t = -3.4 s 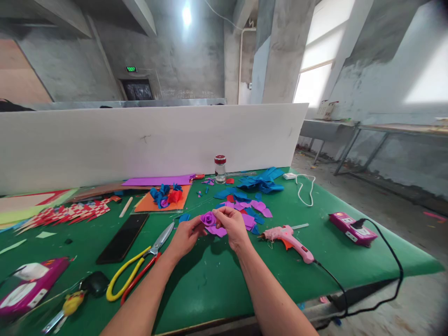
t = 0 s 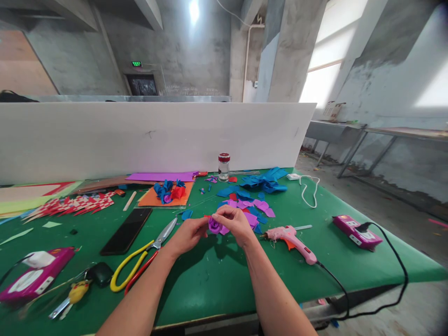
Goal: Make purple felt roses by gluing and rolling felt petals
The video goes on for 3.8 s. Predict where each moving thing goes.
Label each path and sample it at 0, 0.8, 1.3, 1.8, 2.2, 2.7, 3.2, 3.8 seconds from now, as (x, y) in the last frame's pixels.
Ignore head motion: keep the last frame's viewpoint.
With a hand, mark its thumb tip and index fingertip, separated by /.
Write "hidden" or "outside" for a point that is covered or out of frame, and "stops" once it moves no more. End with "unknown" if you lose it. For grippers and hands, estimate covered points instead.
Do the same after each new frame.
purple felt rose: (215, 225) (204, 211) (208, 211) (205, 213) (202, 216) (207, 215) (206, 214) (202, 222)
left hand: (208, 230)/(216, 231) (205, 217)/(209, 218) (194, 208)/(198, 210) (197, 212)/(197, 213) (199, 215)/(198, 218) (196, 213)/(196, 216) (195, 215)/(194, 222) (198, 217)/(198, 220)
right hand: (213, 216)/(215, 221) (204, 219)/(203, 215) (211, 216)/(207, 216) (214, 215)/(208, 215) (213, 215)/(207, 216) (212, 216)/(207, 215) (210, 216)/(205, 217) (207, 223)/(201, 226)

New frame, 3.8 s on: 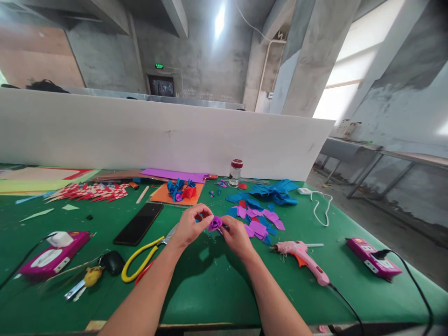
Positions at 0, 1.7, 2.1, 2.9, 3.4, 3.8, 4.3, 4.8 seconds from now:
purple felt rose: (216, 223) (233, 201) (238, 202) (235, 208) (238, 206) (237, 206) (234, 211) (231, 212)
red felt rose: (189, 192) (196, 182) (210, 193) (217, 201) (219, 203) (221, 208) (218, 213) (217, 210)
left hand: (214, 217)/(212, 221) (197, 188)/(195, 190) (211, 197)/(211, 193) (209, 206)/(212, 204) (211, 209)/(214, 206) (212, 211)/(218, 208) (214, 209)/(218, 209) (210, 211)/(216, 207)
right hand: (220, 225)/(213, 227) (231, 209)/(228, 211) (239, 208)/(233, 208) (234, 212)/(230, 214) (237, 209)/(232, 211) (236, 210)/(230, 208) (236, 211)/(229, 209) (233, 213)/(227, 212)

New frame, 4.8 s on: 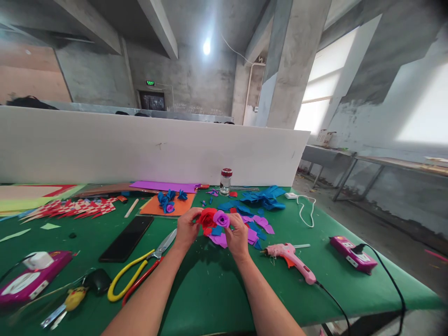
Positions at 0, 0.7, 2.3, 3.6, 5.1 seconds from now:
red felt rose: (208, 218) (208, 214) (203, 209) (186, 204) (184, 202)
left hand: (201, 220)/(207, 216) (202, 219)/(206, 216) (202, 214)/(203, 211) (181, 207)/(177, 209) (223, 225)/(220, 227)

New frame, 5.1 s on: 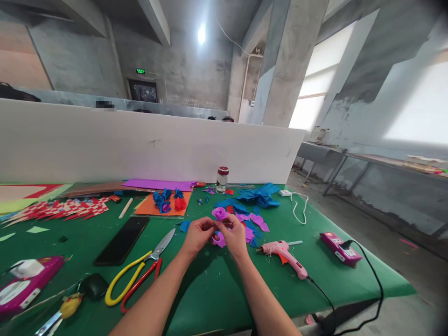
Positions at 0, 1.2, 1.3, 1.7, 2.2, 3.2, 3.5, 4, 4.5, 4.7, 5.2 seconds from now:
purple felt rose: (220, 215) (215, 222) (217, 223) (223, 233) (225, 235) (223, 233) (222, 233) (224, 233) (222, 227) (222, 228) (214, 217)
left hand: (221, 227)/(218, 228) (220, 227)/(217, 228) (220, 228)/(218, 229) (225, 232)/(224, 235) (227, 236)/(225, 237) (226, 233)/(224, 236) (228, 237)/(225, 238) (229, 237)/(226, 240) (227, 233)/(224, 235) (227, 234)/(224, 235) (221, 226)/(218, 226)
right hand: (217, 221)/(218, 220) (271, 235)/(268, 235) (256, 231)/(252, 232) (229, 222)/(227, 223) (230, 227)/(229, 233) (229, 226)/(228, 231) (231, 226)/(229, 233) (231, 221)/(232, 234) (232, 227)/(232, 235) (233, 224)/(231, 232) (252, 235)/(250, 242)

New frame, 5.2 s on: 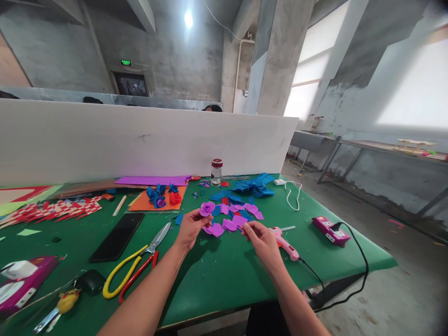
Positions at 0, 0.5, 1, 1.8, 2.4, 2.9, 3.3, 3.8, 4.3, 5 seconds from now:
purple felt rose: (206, 209) (199, 203) (203, 203) (201, 202) (201, 206) (210, 213) (211, 212) (211, 214) (204, 212) (193, 197)
purple felt petal: (230, 225) (230, 225) (230, 225) (229, 223) (225, 223) (220, 226) (219, 226) (218, 231) (219, 230) (222, 196)
left hand: (214, 218)/(211, 217) (206, 211)/(203, 210) (209, 212)/(206, 212) (209, 212)/(204, 212) (211, 214)/(208, 211) (220, 226)/(217, 226) (221, 224)/(220, 220) (220, 227)/(219, 225) (219, 226)/(218, 226) (200, 207)/(202, 203)
right hand: (244, 224)/(242, 231) (257, 214)/(258, 220) (235, 224)/(234, 224) (236, 222)/(233, 221) (226, 224)/(227, 224) (222, 220)/(219, 226) (223, 221)/(228, 220) (222, 229)/(223, 228) (223, 228)/(226, 231) (221, 199)/(224, 203)

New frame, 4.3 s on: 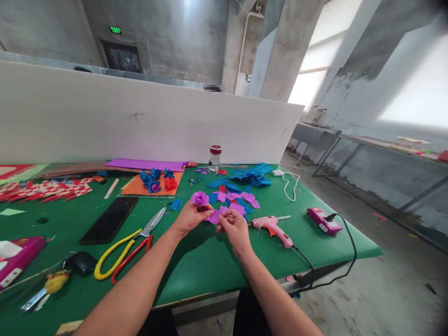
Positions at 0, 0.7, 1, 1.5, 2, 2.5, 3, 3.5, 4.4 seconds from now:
purple felt rose: (199, 199) (189, 183) (192, 181) (195, 186) (201, 189) (203, 190) (203, 192) stops
purple felt petal: (215, 217) (218, 184) (217, 186) (212, 188) (212, 188) (212, 188) (208, 193) (205, 190) (205, 190)
left hand: (214, 212)/(213, 213) (196, 193)/(198, 189) (199, 192)/(192, 194) (205, 198)/(199, 197) (208, 201)/(203, 200) (208, 202)/(204, 201) (205, 201)/(203, 203) (202, 200)/(200, 202) (201, 201)/(200, 203)
right hand: (218, 215)/(222, 218) (218, 186)/(221, 190) (216, 188)/(218, 191) (213, 192)/(211, 194) (212, 192)/(210, 195) (211, 192)/(209, 195) (208, 192)/(207, 196) (207, 193)/(204, 196) (213, 192)/(207, 199)

